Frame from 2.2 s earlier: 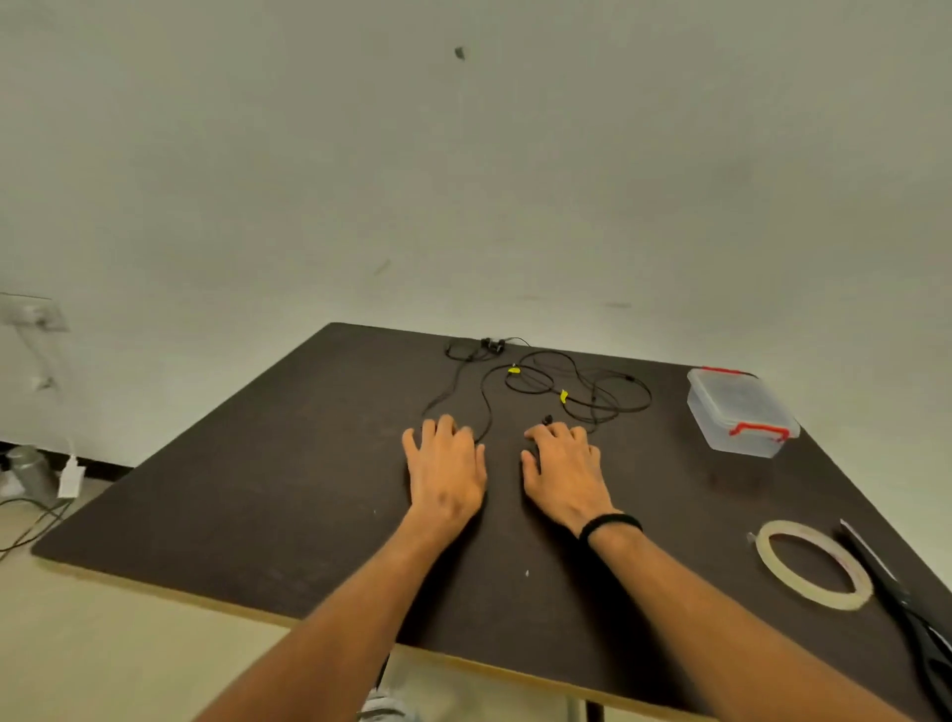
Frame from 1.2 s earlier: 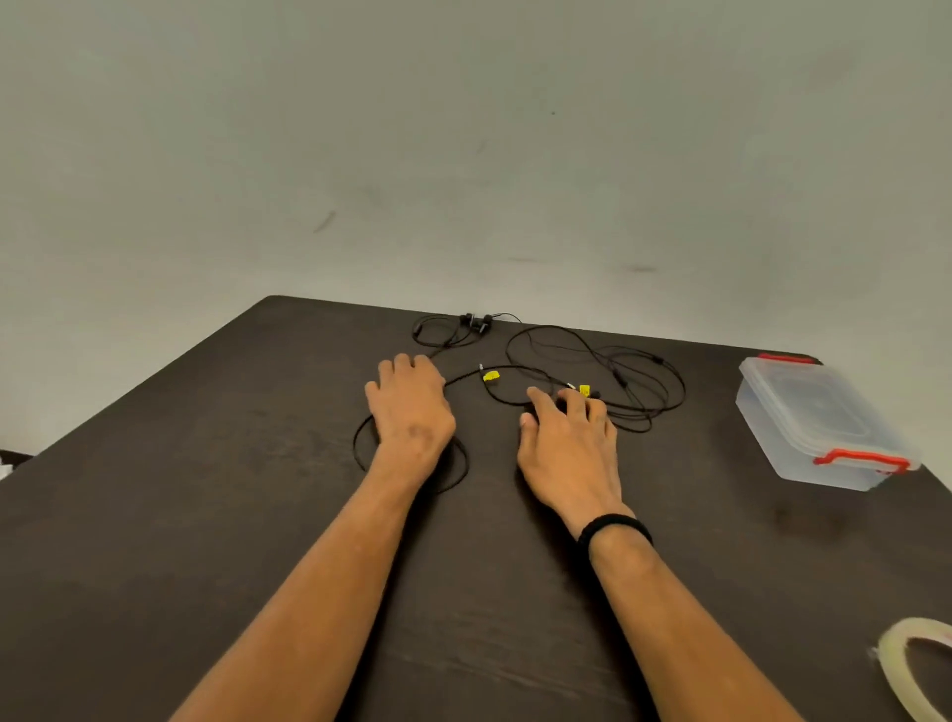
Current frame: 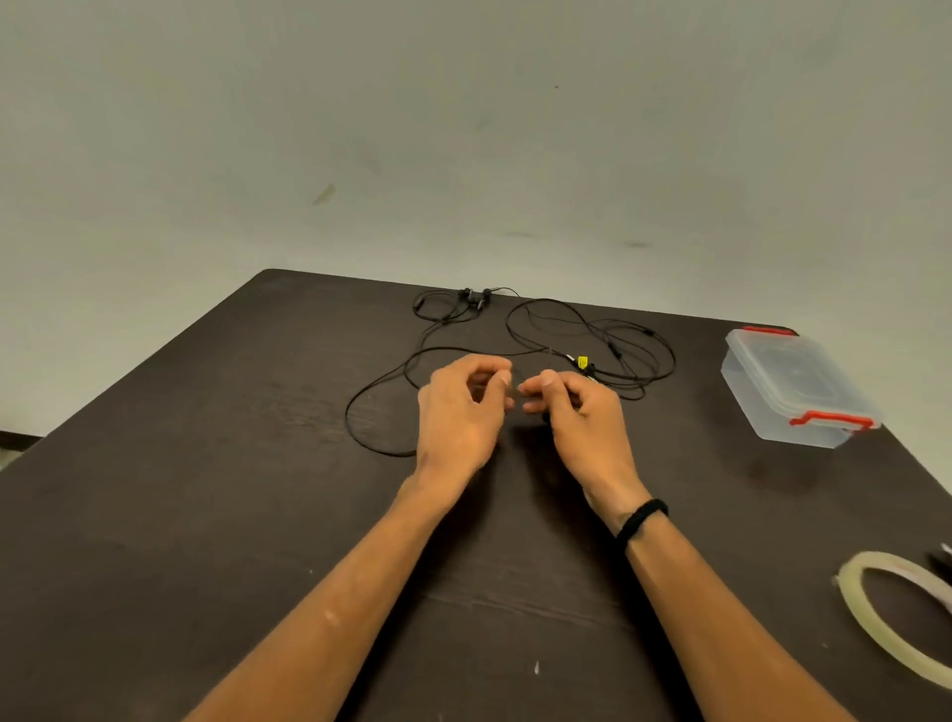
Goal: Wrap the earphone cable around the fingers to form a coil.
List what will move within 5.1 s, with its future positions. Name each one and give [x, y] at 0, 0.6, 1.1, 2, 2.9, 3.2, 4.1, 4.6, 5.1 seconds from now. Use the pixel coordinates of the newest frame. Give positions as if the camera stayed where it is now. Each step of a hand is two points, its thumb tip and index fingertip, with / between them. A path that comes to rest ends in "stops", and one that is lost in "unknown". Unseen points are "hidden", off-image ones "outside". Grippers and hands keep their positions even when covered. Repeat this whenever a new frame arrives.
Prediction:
black earphones with yellow tag: [424, 357] [435, 370] [438, 355] [445, 373] [518, 365] [510, 354] [502, 339] [527, 362] [522, 371]
left hand: [500, 373]/[509, 364] [499, 402]/[541, 366] [503, 359]/[499, 374] [535, 381]/[517, 411] [502, 359]/[487, 390] [481, 351]/[474, 383] [479, 334]/[469, 357] [513, 359]/[497, 374] [512, 360]/[495, 369]
right hand: [551, 375]/[527, 390] [539, 390]/[515, 399] [526, 376]/[511, 374] [567, 374]/[580, 418] [552, 364]/[545, 359] [600, 371]/[592, 354] [603, 369]/[603, 348] [549, 368]/[537, 364] [512, 393]/[520, 339]

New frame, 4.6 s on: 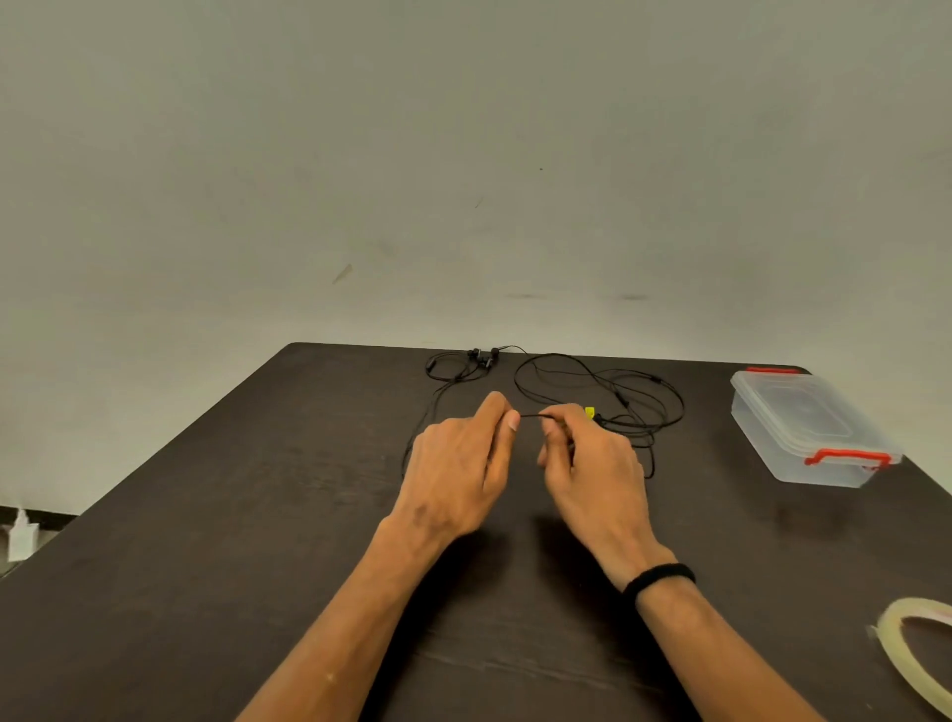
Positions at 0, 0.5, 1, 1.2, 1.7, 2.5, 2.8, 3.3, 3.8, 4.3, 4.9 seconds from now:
black earphones with yellow tag: [527, 415] [523, 424] [503, 410] [519, 423] [509, 419] [430, 441] [422, 472] [496, 526] [510, 543] [538, 486] [566, 495]
left hand: [514, 413]/[500, 429] [513, 415]/[499, 424] [479, 401]/[453, 419] [506, 414]/[476, 430] [481, 416]/[443, 428] [279, 449]/[246, 502] [268, 450]/[265, 492] [493, 461]/[506, 493] [507, 427]/[513, 470] [552, 505]/[535, 528] [544, 476]/[495, 514]
right hand: [550, 420]/[540, 417] [517, 446]/[521, 394] [605, 427]/[594, 419] [522, 447]/[524, 388] [542, 419]/[527, 434] [600, 435]/[586, 429] [608, 437]/[618, 410] [493, 440]/[448, 481] [517, 420]/[518, 465] [592, 380]/[572, 395] [598, 413]/[562, 425]

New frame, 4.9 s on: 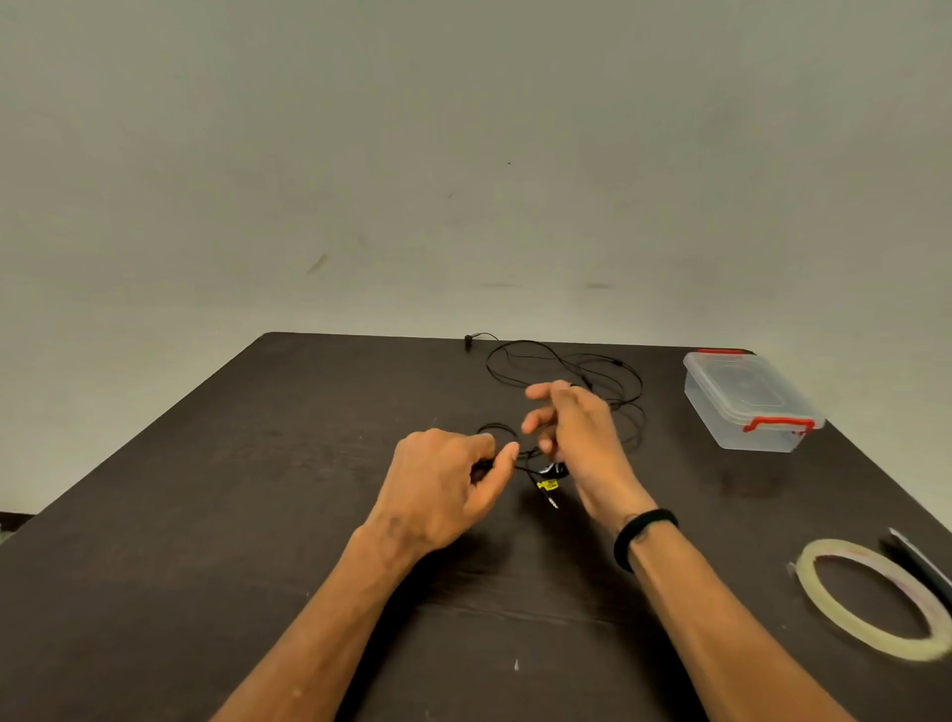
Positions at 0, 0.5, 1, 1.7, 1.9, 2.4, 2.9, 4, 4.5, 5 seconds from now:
black earphones with yellow tag: [533, 462] [496, 515] [503, 448] [523, 439] [486, 466] [489, 457] [564, 398] [504, 465] [560, 397] [504, 471]
left hand: [512, 443]/[467, 478] [472, 399]/[438, 443] [483, 446]/[474, 475] [485, 392]/[461, 426] [452, 376]/[440, 401] [472, 409]/[461, 434] [540, 452]/[499, 485] [485, 411]/[475, 455] [538, 449]/[493, 493] [475, 394]/[444, 446]
right hand: [562, 387]/[530, 399] [486, 392]/[492, 468] [561, 336]/[498, 378] [574, 350]/[488, 393] [509, 369]/[441, 458] [567, 334]/[481, 418] [687, 326]/[570, 340] [560, 331]/[498, 439] [678, 326]/[545, 342] [543, 353]/[454, 453]

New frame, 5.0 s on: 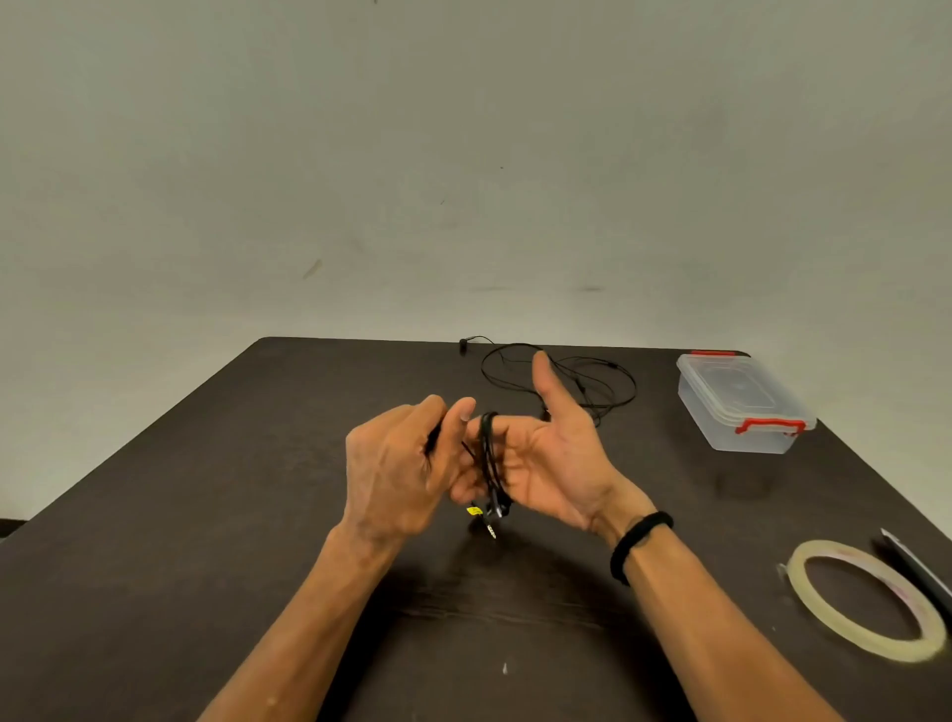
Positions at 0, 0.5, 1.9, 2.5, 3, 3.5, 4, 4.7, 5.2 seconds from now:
black earphones with yellow tag: [491, 473] [462, 491] [476, 494] [500, 473] [510, 472] [506, 468] [480, 442] [483, 437] [491, 430]
left hand: [461, 397]/[431, 449] [459, 389]/[437, 450] [469, 407]/[475, 429] [495, 436]/[512, 420] [502, 443]/[515, 436] [499, 448]/[513, 450] [460, 424]/[476, 417] [480, 442]/[473, 419] [478, 429]/[474, 399]
right hand: [529, 356]/[442, 456] [511, 353]/[502, 463] [504, 367]/[520, 468] [536, 353]/[550, 443] [524, 369]/[557, 445] [509, 386]/[529, 447] [494, 421]/[479, 420] [491, 414]/[477, 429] [509, 401]/[493, 416]

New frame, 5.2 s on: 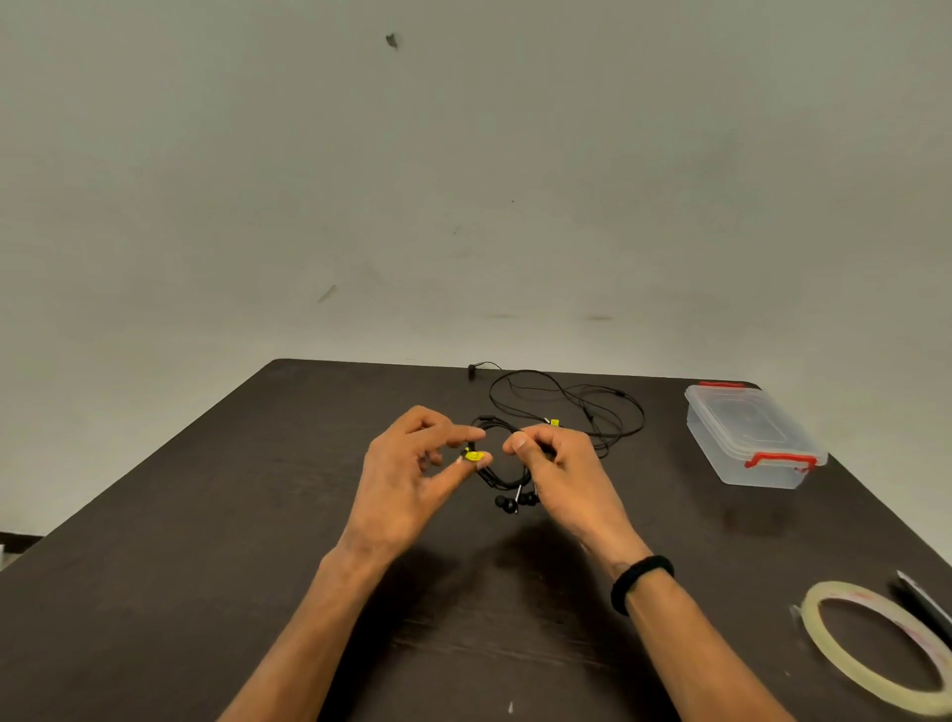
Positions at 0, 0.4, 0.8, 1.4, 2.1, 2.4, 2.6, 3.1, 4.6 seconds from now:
black earphones with yellow tag: [500, 460] [506, 455] [501, 452] [508, 458] [475, 454] [487, 453] [478, 458] [490, 461] [295, 545]
left hand: [486, 459]/[484, 429] [495, 464]/[482, 445] [470, 441]/[458, 420] [491, 444]/[498, 423] [433, 424]/[449, 429] [461, 420]/[479, 438] [466, 445]/[476, 449] [475, 446]/[476, 470] [251, 513]/[258, 519]
right hand: [518, 430]/[502, 446] [525, 428]/[511, 446] [526, 427]/[516, 448] [530, 433]/[517, 448] [499, 429]/[482, 440] [506, 428]/[490, 439] [498, 434]/[486, 444] [513, 435]/[502, 447] [308, 542]/[323, 545]

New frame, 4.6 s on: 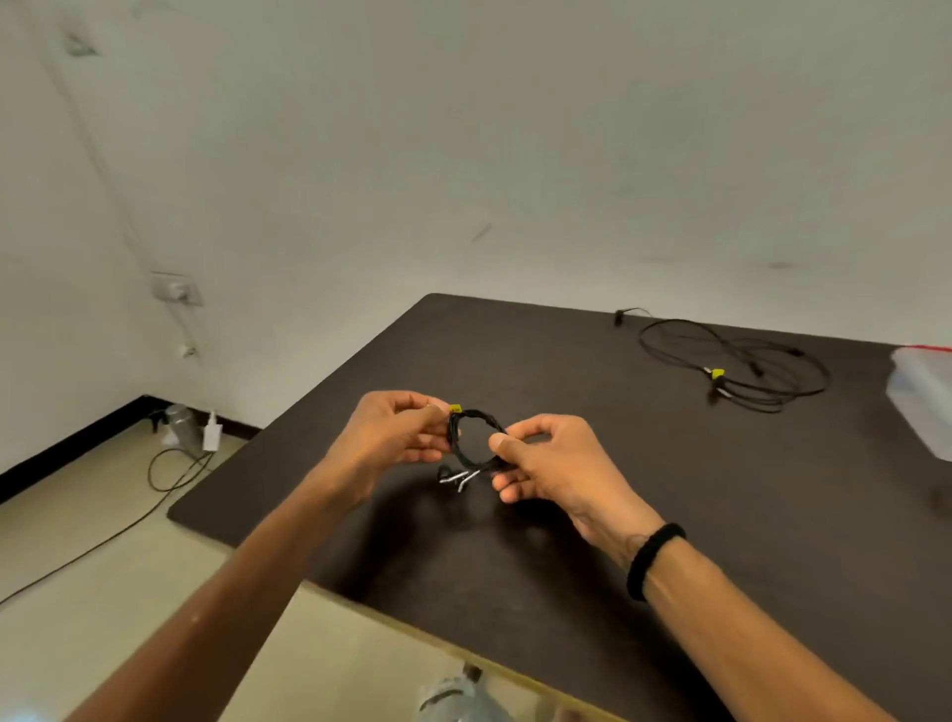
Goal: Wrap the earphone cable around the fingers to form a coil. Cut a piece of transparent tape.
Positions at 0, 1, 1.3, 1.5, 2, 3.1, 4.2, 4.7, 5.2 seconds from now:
black earphones with yellow tag: [473, 444] [422, 471] [422, 471] [422, 471] [422, 471] hidden hidden hidden hidden
left hand: [446, 409]/[450, 415] [531, 406]/[538, 408] [659, 425]/[656, 415] [682, 395]/[685, 367] [715, 405]/[718, 374] outside outside outside outside
right hand: [493, 439]/[502, 445] [565, 436]/[564, 454] [694, 426]/[690, 438] [735, 403]/[737, 398] [746, 402]/[744, 404] outside outside outside outside

